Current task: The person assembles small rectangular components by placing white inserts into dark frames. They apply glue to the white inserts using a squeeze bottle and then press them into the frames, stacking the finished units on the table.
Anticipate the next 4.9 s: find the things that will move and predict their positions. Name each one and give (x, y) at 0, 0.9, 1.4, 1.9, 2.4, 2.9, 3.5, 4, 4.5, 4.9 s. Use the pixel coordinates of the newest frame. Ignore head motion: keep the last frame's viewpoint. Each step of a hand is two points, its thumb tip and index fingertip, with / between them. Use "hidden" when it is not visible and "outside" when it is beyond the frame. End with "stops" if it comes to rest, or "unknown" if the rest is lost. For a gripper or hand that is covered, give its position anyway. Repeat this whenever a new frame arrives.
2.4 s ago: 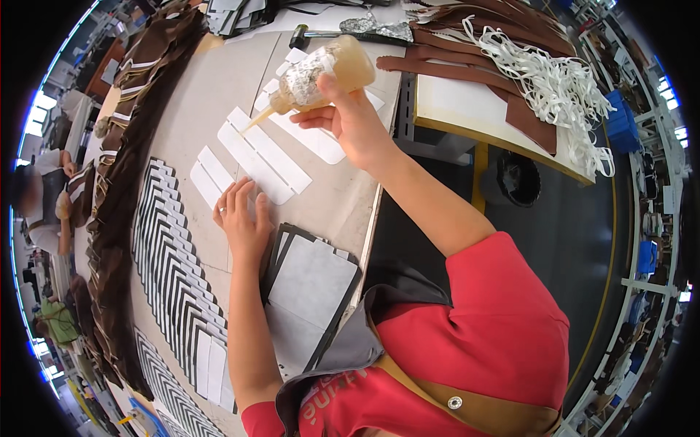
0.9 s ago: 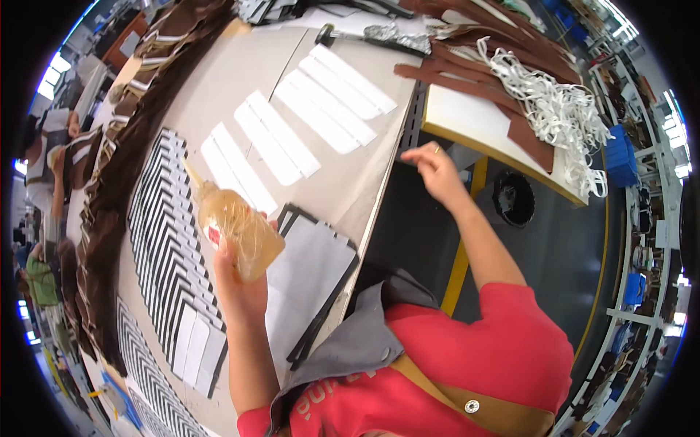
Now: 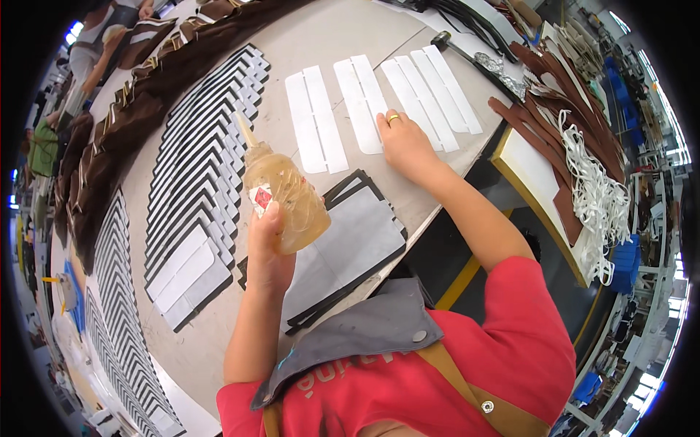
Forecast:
glue squeeze bottle: (283, 199) (365, 171) (436, 54) (404, 47) (399, 22) (398, 33) (424, 96) (454, 101) (395, 27) (406, 26)
left hand: (266, 204)/(293, 178) (343, 154)/(369, 152) (350, 128)/(349, 110) (354, 135)/(351, 119) stops
right hand: (391, 135)/(384, 118) (373, 189)/(349, 146) (444, 51)/(428, 55) (400, 43)/(398, 53) (391, 20)/(394, 22) (393, 28)/(396, 31) (419, 105)/(420, 91) (432, 126)/(446, 90) (377, 35)/(399, 22) (394, 28)/(403, 23)

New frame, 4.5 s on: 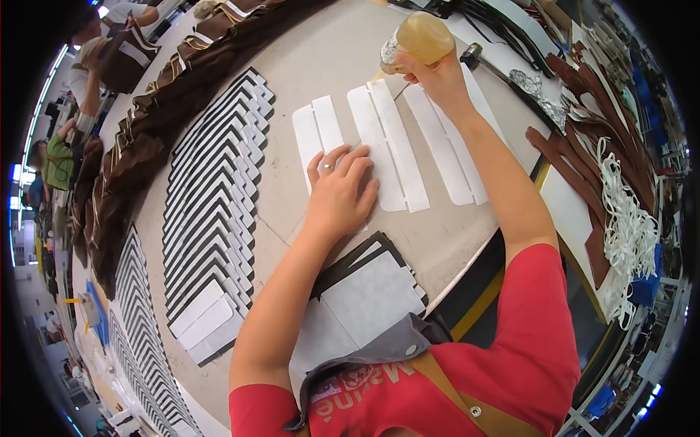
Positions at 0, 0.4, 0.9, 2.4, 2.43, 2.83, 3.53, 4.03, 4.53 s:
glue squeeze bottle: (417, 45) (431, 43) (453, 87) (353, 48) (353, 48) (360, 82) (378, 72) (360, 49) (372, 109)
left hand: (372, 183)/(369, 167) (372, 182)/(369, 167) (372, 182)/(368, 166) (319, 189)/(316, 178) stops
right hand: (397, 57)/(421, 36) (416, 47)/(426, 38) (448, 88)/(451, 80) (340, 45)/(366, 40) (340, 46)/(366, 40) (348, 79)/(371, 70) (370, 72)/(374, 63) (347, 48)/(370, 40) (364, 105)/(377, 92)

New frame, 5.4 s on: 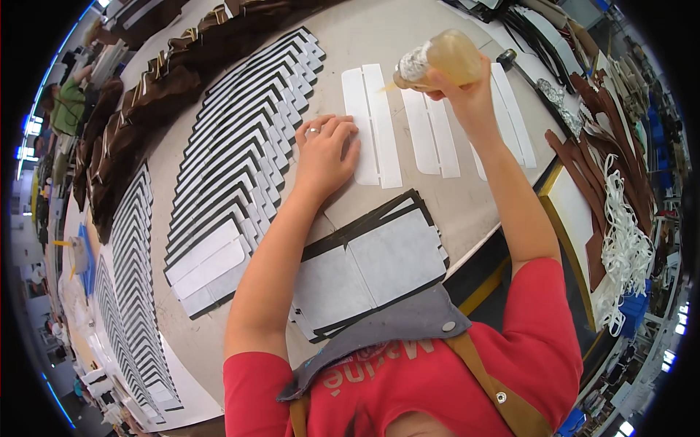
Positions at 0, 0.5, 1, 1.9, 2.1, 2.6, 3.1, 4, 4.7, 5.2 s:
glue squeeze bottle: (440, 62) (428, 66) (411, 31) (443, 84) (446, 109) (538, 68) (527, 65) (508, 60) (518, 90) (527, 136)
left hand: (354, 144)/(353, 134) (354, 145)/(352, 134) (354, 146)/(354, 135) (353, 143)/(352, 134) (353, 144)/(352, 133) (329, 117)/(332, 110) (478, 179)/(484, 166) (462, 190)/(474, 177) (462, 190)/(465, 181) (463, 196)/(462, 189)
right hand: (428, 72)/(453, 52) (425, 63)/(438, 58) (395, 38)/(425, 20) (441, 78)/(452, 74) (445, 104)/(454, 96) (563, 71)/(532, 62) (531, 59)/(524, 59) (509, 55)/(513, 55) (519, 86)/(520, 83) (529, 134)/(529, 123)

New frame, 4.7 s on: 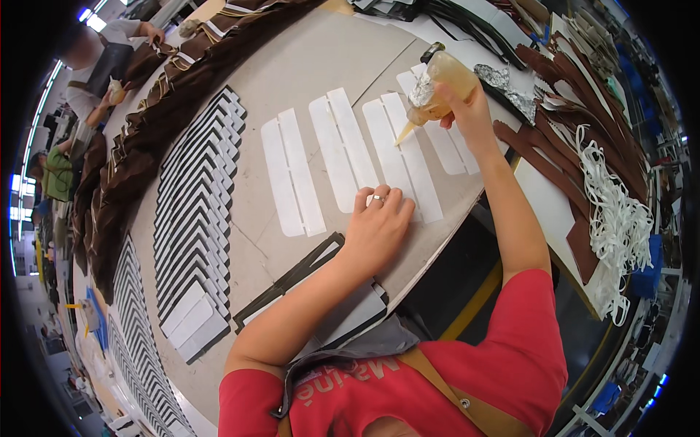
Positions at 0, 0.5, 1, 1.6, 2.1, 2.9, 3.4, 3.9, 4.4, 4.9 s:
glue squeeze bottle: (441, 88) (458, 139) (449, 67) (441, 73) (469, 141) (485, 105) (440, 61) (459, 79) (482, 128) (536, 155)
left hand: (399, 215)/(400, 206) (401, 221)/(398, 214) (400, 222)/(398, 219) (401, 224)/(400, 221) (400, 219)/(398, 212) (399, 217)/(396, 214) (402, 219)/(398, 217) (402, 217)/(398, 216) stops
right hand: (438, 84)/(445, 78) (456, 137)/(461, 122) (442, 69)/(455, 58) (434, 70)/(449, 65) (465, 144)/(472, 119) (463, 118)/(501, 89) (426, 68)/(451, 54) (451, 77)/(468, 72) (479, 127)/(488, 115) (565, 154)/(528, 139)

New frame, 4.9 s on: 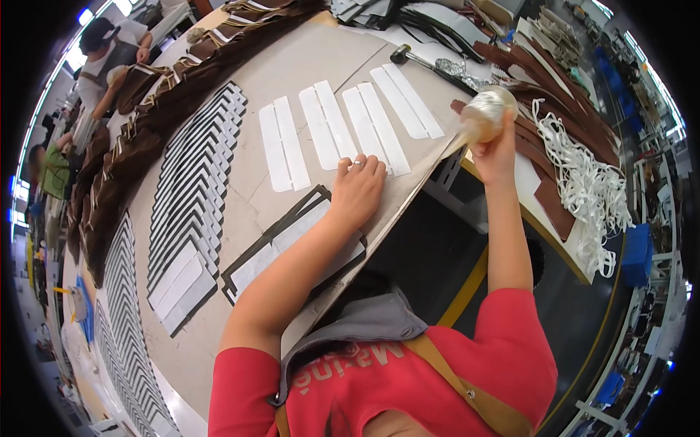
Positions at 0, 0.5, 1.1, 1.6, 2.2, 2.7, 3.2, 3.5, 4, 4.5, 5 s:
glue squeeze bottle: (487, 116) (513, 121) (452, 107) (419, 114) (466, 105) (463, 85) (454, 72) (437, 73) (435, 78) stops
white slotted insert: (283, 144) (283, 144) (283, 144) (283, 144) (283, 144) (283, 144) (283, 144) (281, 143) (221, 162) (189, 234) (229, 237)
left hand: (380, 175)/(375, 175) (273, 190)/(271, 182) (232, 306)/(233, 300) (192, 322)/(189, 316) (207, 314)/(197, 297) (257, 221)/(254, 206) (289, 193)/(281, 186) (286, 189)/(283, 189) (217, 197)/(216, 186) (209, 279)/(200, 253) (213, 295)/(216, 285)
right hand: (511, 110)/(479, 105) (537, 127)/(497, 117) (441, 125)/(443, 102) (419, 145)/(398, 93) (449, 112)/(444, 94) (450, 88)/(443, 76) (434, 83)/(430, 74) (391, 96)/(379, 85) (313, 142)/(318, 120) (274, 168)/(280, 153) (307, 180)/(306, 153)

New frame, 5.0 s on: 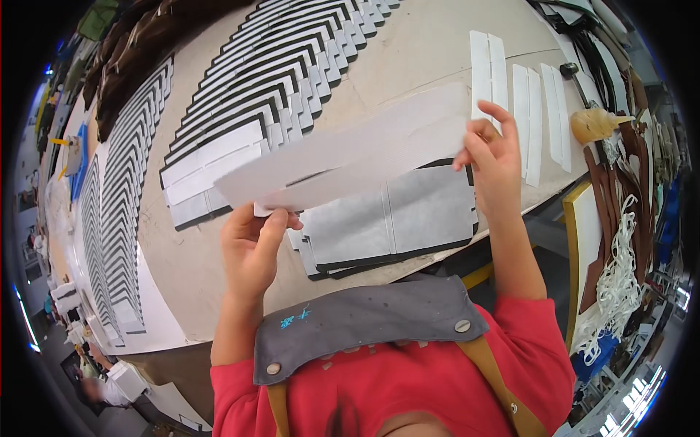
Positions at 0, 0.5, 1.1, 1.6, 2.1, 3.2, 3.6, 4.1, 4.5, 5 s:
white slotted insert: (350, 153) (390, 206) (390, 206) (390, 208) (387, 208) (387, 209) (374, 208) (227, 183) (225, 174) (222, 176)
dark-framed grey panel: (389, 222) (389, 222) (389, 222) (389, 222) (389, 222) (390, 225) (376, 216) (228, 195) (227, 187) (226, 187)
left hand: (279, 215)/(288, 203) (319, 240)/(306, 227) (325, 242)/(326, 216) (322, 240)/(324, 213) (317, 238)/(318, 213) (371, 231)/(382, 212) (296, 208)/(278, 182) (167, 211)/(160, 200) (170, 198)/(152, 189) (162, 206)/(153, 196)
right hand: (466, 136)/(475, 105) (475, 215)/(468, 199) (475, 213)/(462, 195) (474, 213)/(462, 191) (471, 208)/(459, 187) (407, 179)/(405, 176) (408, 178)/(407, 174) (283, 153)/(275, 131) (265, 141)/(263, 116) (289, 118)/(286, 111)

